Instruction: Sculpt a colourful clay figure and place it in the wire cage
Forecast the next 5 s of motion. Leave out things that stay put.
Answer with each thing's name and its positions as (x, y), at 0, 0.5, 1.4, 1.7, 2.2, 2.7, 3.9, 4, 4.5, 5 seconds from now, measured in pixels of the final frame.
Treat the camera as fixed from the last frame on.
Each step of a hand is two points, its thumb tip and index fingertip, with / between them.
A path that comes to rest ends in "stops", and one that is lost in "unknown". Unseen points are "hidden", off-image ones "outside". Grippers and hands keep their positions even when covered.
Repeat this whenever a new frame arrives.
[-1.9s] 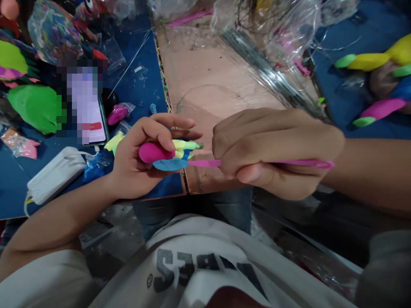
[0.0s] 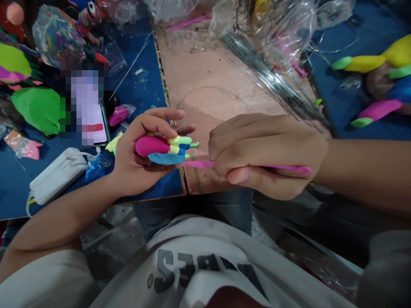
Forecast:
small pink, yellow and blue clay figure: (165, 149) (166, 149) (168, 150) (169, 154) (170, 155) (170, 154) (171, 154) (171, 154) (166, 140) (164, 135)
pink plastic sculpting knife: (248, 167) (250, 166) (222, 169) (218, 175) (210, 179) (218, 176) (213, 179) (220, 182) (202, 95) (194, 108)
left hand: (189, 178)/(177, 139) (189, 178)/(175, 139) (182, 170)/(181, 145) (181, 172)/(181, 150) (183, 169)/(180, 160) (181, 170)/(178, 156) (185, 169)/(181, 158) (184, 165)/(181, 155) (181, 160)/(170, 129) (175, 150)/(157, 111)
right hand: (234, 178)/(227, 185) (226, 176)/(221, 184) (217, 174)/(208, 187) (217, 180)/(208, 193) (209, 185)/(201, 195) (216, 181)/(213, 195) (209, 189)/(208, 196) (215, 189)/(216, 199) (191, 112)/(189, 103) (185, 134)/(177, 108)

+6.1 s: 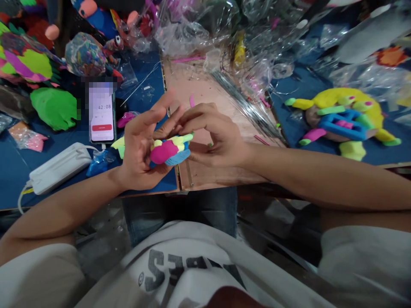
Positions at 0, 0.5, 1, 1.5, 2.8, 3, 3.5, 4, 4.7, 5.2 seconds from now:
small pink, yellow and blue clay figure: (171, 149) (170, 136) (169, 130) (173, 133) (163, 123) (165, 122) (164, 120) (153, 120) (159, 132) (161, 135)
pink plastic sculpting knife: (194, 112) (194, 112) (194, 112) (194, 112) (205, 119) (212, 112) (192, 108) (194, 113) (204, 151) (198, 155)
left hand: (183, 167)/(166, 118) (182, 157)/(160, 101) (176, 150)/(158, 98) (179, 150)/(170, 103) (174, 140)/(149, 90) (172, 139)/(152, 91) (173, 138)/(156, 96) (170, 139)/(138, 89) (179, 154)/(154, 101) (185, 161)/(165, 112)
right hand: (185, 151)/(178, 138) (183, 145)/(181, 128) (192, 136)/(184, 127) (187, 140)/(189, 134) (197, 120)/(205, 121) (203, 115)/(210, 116) (186, 116)/(191, 110) (194, 109)/(185, 115) (198, 161)/(189, 161) (196, 158)/(184, 165)

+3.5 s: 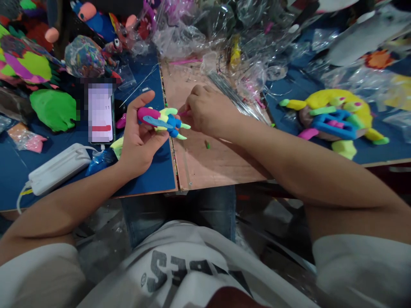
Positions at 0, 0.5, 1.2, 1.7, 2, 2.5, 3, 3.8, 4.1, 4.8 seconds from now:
small pink, yellow and blue clay figure: (162, 121) (151, 121) (158, 132) (160, 135) (160, 135) (161, 135) (162, 134) (164, 136) stops
pink plastic sculpting knife: (190, 109) (192, 114) (207, 153) (201, 157) (199, 158) (198, 159) (200, 160) (199, 161) (201, 164) (198, 161)
left hand: (171, 138)/(154, 98) (168, 139)/(137, 91) (177, 153)/(152, 102) (183, 160)/(163, 113) (183, 158)/(164, 113) (181, 155)/(163, 112) (182, 155)/(166, 113) (182, 154)/(168, 119) (181, 146)/(171, 120) (183, 154)/(171, 121)
right hand: (184, 117)/(189, 111) (192, 110)/(183, 116) (195, 160)/(187, 160) (193, 157)/(182, 164) (192, 158)/(180, 163) (192, 159)/(182, 163) (193, 158)/(184, 164) (190, 161)/(183, 167) (193, 163)/(185, 170) (190, 161)/(182, 167)

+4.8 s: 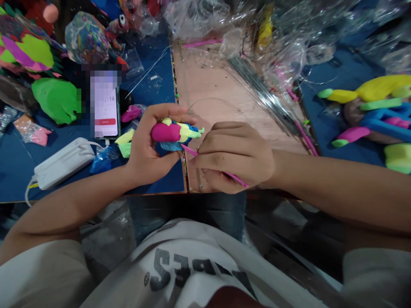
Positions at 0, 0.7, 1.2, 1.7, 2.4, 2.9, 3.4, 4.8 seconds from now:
left hand: (196, 155)/(185, 116) (195, 156)/(189, 114) (198, 159)/(188, 128) (194, 161)/(192, 125) (196, 157)/(193, 131) (193, 155)/(195, 131) stops

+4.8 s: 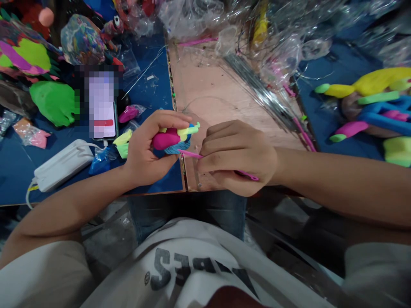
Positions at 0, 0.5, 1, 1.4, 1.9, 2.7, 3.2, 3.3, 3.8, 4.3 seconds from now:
small pink, yellow and blue clay figure: (174, 139) (173, 139) (174, 139) (173, 138) (171, 120) (178, 134) (187, 137) (187, 136) (185, 141) (180, 135)
pink plastic sculpting knife: (219, 165) (221, 164) (222, 163) (212, 160) (214, 94) (214, 101) (231, 79) (241, 66) (224, 108) (235, 118)
left hand: (188, 151)/(192, 130) (189, 153)/(190, 128) (190, 153)/(191, 127) (190, 152)/(190, 127) (183, 141)/(175, 103) (196, 152)/(190, 118) (191, 152)/(196, 125) (192, 151)/(195, 129) (195, 155)/(193, 133) (192, 149)/(189, 132)
right hand: (211, 166)/(202, 176) (210, 164)/(205, 175) (210, 165)/(204, 176) (204, 166)/(194, 172) (191, 135)/(187, 101) (191, 137)/(190, 120) (216, 126)/(206, 94) (231, 118)/(215, 79) (220, 115)/(213, 112) (222, 127)/(213, 122)

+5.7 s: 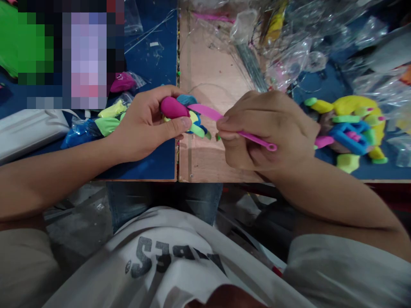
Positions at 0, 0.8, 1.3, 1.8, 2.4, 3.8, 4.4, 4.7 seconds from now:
pink plastic sculpting knife: (233, 127) (233, 126) (229, 127) (239, 124) (250, 118) (244, 113) (231, 120) (243, 113)
left hand: (199, 133)/(193, 108) (202, 125)/(192, 106) (204, 123)/(192, 106) (204, 120)/(191, 102) (201, 120)/(189, 103) (199, 121)/(189, 98) (197, 123)/(193, 98) (196, 123)/(192, 100)
right hand: (221, 139)/(217, 131) (222, 135)/(211, 134) (217, 138)/(213, 137) (226, 131)/(219, 128) (233, 126)/(230, 117) (229, 126)/(232, 111) (217, 131)/(213, 120) (227, 123)/(230, 108)

